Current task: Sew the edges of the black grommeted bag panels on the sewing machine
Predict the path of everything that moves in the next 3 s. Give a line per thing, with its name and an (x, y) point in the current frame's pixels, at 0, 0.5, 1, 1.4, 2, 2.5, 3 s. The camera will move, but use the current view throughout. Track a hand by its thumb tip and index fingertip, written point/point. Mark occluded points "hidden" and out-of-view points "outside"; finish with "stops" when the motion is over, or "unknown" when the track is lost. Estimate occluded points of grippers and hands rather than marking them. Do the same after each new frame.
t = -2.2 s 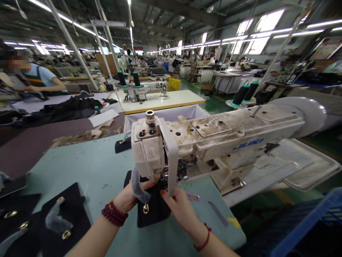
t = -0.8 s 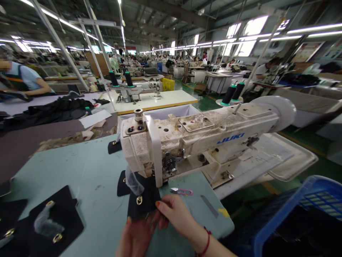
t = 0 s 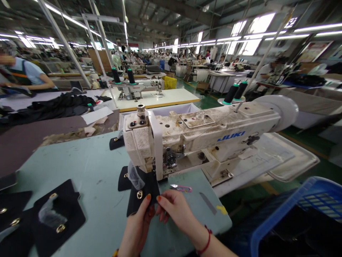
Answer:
black bag panel with wrapped handle: (142, 186) (141, 186) (141, 182) (140, 180) (137, 176) stops
left hand: (150, 197)/(149, 202) (153, 197)/(153, 203) (152, 191)/(152, 194) (151, 185)/(152, 186) (149, 177)/(150, 180) (149, 175)/(149, 181) (148, 175)/(150, 175)
right hand: (158, 196)/(159, 205) (156, 196)/(159, 205) (155, 188)/(158, 198) (154, 182)/(156, 192) (153, 174)/(152, 185) (152, 180)/(151, 191) (168, 192)/(169, 202)

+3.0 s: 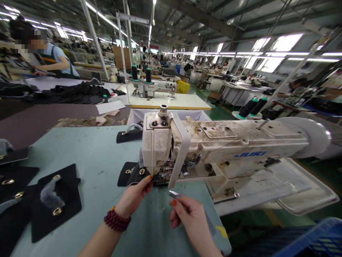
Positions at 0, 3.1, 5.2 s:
black bag panel with wrapped handle: (140, 173) (133, 181) (122, 202)
left hand: (152, 176)/(153, 177) (118, 203)/(124, 193) (146, 199)/(151, 179)
right hand: (172, 200)/(169, 209) (330, 126)/(317, 133) (255, 181)/(241, 177)

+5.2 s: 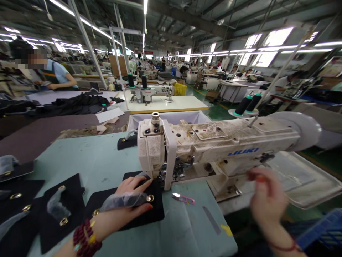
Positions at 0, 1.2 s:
right hand: (251, 176)/(239, 174) (160, 192)/(159, 202)

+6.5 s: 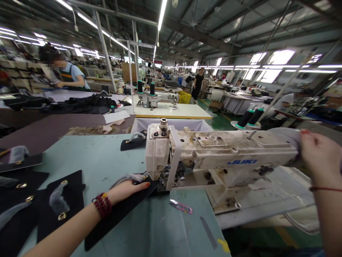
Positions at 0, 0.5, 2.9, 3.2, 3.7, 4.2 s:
black bag panel with wrapped handle: (122, 208) (124, 206) (142, 224) (147, 226) (144, 223) (145, 223)
left hand: (149, 183)/(150, 179) (150, 182)/(152, 177) (156, 187)/(157, 188) (158, 188)/(156, 192) (158, 187)/(159, 190) (157, 187)/(161, 186)
right hand: (294, 140)/(293, 144) (292, 129)/(295, 138) (221, 192)/(215, 189) (158, 196)/(157, 208) stops

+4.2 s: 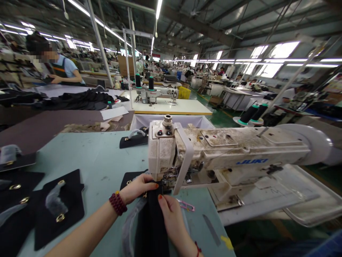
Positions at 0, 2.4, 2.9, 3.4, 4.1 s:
black bag panel with wrapped handle: (148, 225) (146, 221) (121, 238) (139, 243) (134, 252)
sewing machine handwheel: (318, 145) (310, 142) (314, 144) (322, 148) (322, 148)
left hand: (160, 187)/(164, 186) (152, 188)/(154, 186) (130, 206)/(131, 193) (142, 233)/(126, 200) (107, 250)/(121, 233)
right hand: (160, 195)/(161, 208) (283, 124)/(285, 129) unknown

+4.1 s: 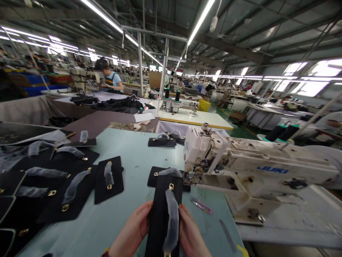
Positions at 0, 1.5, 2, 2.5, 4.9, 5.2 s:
black bag panel with wrapped handle: (166, 218) hidden hidden (179, 156) stops
black bag panel with wrapped handle: (168, 175) (170, 142) stops
black bag panel with wrapped handle: (109, 178) (109, 178) (108, 179) (118, 183) (160, 198) (162, 185)
left hand: (152, 207)/(158, 202) (174, 153)/(175, 150) (113, 177)/(106, 170) (104, 184)/(111, 178) unknown

